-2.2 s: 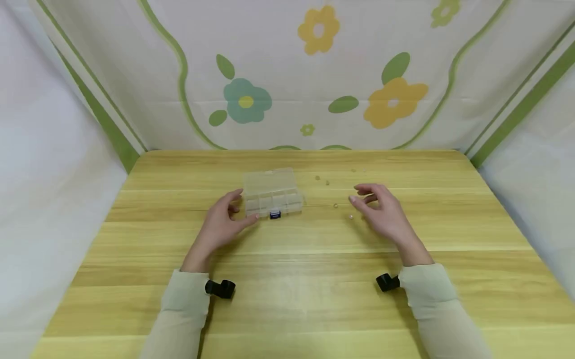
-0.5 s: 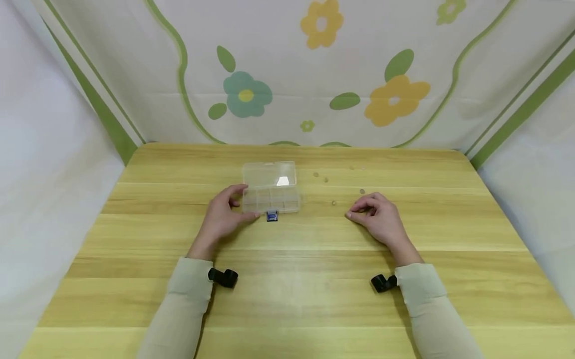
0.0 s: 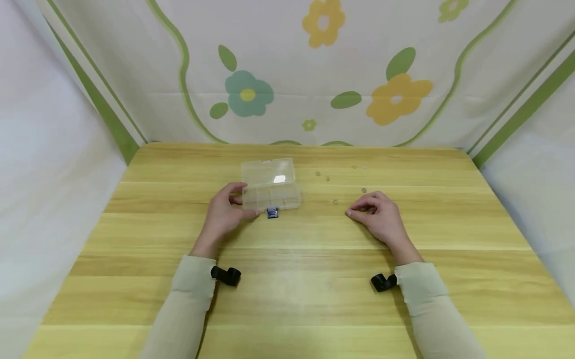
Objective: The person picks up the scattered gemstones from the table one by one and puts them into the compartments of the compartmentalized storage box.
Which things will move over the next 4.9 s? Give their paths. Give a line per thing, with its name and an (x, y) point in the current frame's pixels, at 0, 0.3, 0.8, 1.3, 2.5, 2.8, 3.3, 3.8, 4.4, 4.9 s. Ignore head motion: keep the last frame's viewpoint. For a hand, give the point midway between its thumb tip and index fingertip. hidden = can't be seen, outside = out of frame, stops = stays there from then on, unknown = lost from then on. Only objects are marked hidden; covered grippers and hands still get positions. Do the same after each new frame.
tiny pale gemstone: (347, 212) (348, 208) (337, 198) (322, 194) (295, 197) (295, 198) (295, 198) hidden hidden hidden
right hand: (351, 211) (350, 207) (341, 197) (324, 194) (296, 198) (296, 198) (296, 198) (301, 196) (323, 189) (343, 188)

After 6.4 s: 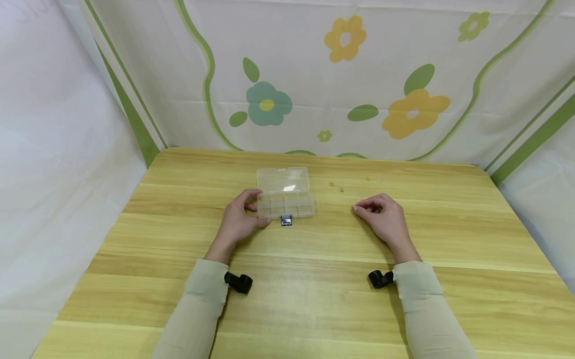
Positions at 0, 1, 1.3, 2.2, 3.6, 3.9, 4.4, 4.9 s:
small clear round gemstone: (353, 208) (341, 201) (334, 201) (320, 193) (308, 196) (308, 197) (308, 197) hidden
right hand: (357, 207) (345, 201) (338, 200) (322, 194) (310, 196) stops

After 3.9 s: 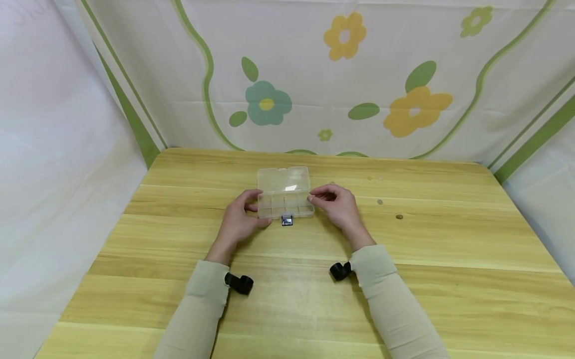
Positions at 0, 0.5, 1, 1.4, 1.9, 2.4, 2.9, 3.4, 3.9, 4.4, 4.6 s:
right hand: (310, 197) (310, 196) (312, 197) (323, 195) (344, 194) (360, 195) (381, 194) (385, 199) stops

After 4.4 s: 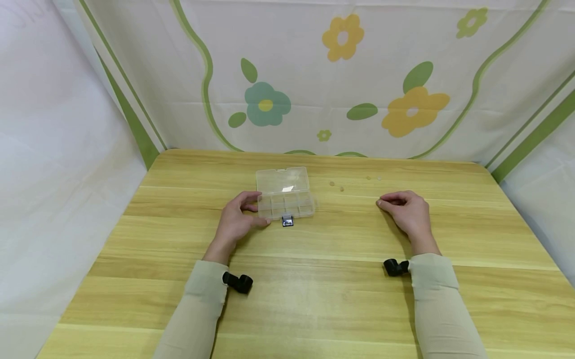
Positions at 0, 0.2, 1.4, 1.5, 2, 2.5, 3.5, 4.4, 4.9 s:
small gray-blue gemstone: (377, 202) (377, 202) (364, 198) (360, 198) (343, 200) (332, 201) (312, 203) (302, 204) (297, 207)
right hand: (382, 201) (382, 200) (369, 196) (365, 196) (347, 199) (335, 200) (314, 202) (305, 204) (299, 206)

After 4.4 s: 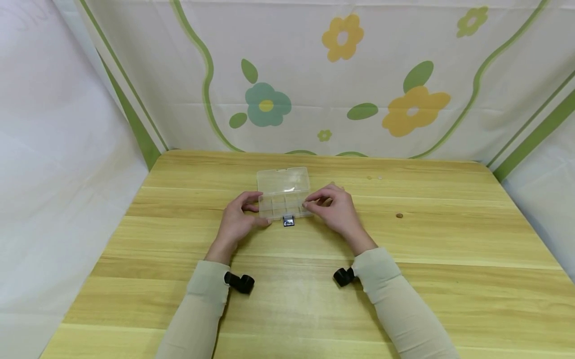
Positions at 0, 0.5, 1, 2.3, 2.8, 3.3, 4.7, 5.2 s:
small gray-blue gemstone: (303, 204) (298, 207) (296, 209) (291, 210) stops
right hand: (305, 204) (300, 206) (299, 207) (301, 207) (307, 204) (333, 190) (344, 189) (343, 189)

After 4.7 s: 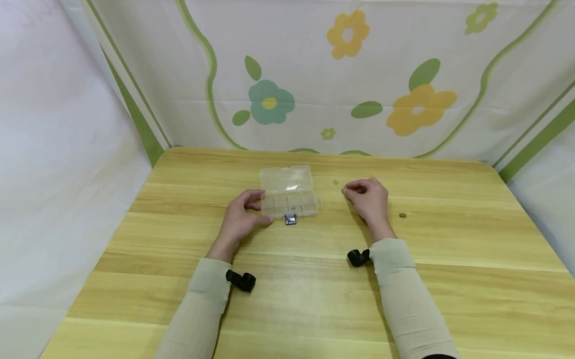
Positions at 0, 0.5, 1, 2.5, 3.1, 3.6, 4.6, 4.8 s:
small amber gemstone: (343, 189) (343, 190) (342, 190) (338, 187) (326, 190) (317, 192) (301, 195) (299, 195)
right hand: (347, 188) (346, 188) (345, 190) (341, 186) (329, 189) (318, 191) (302, 196) (300, 197)

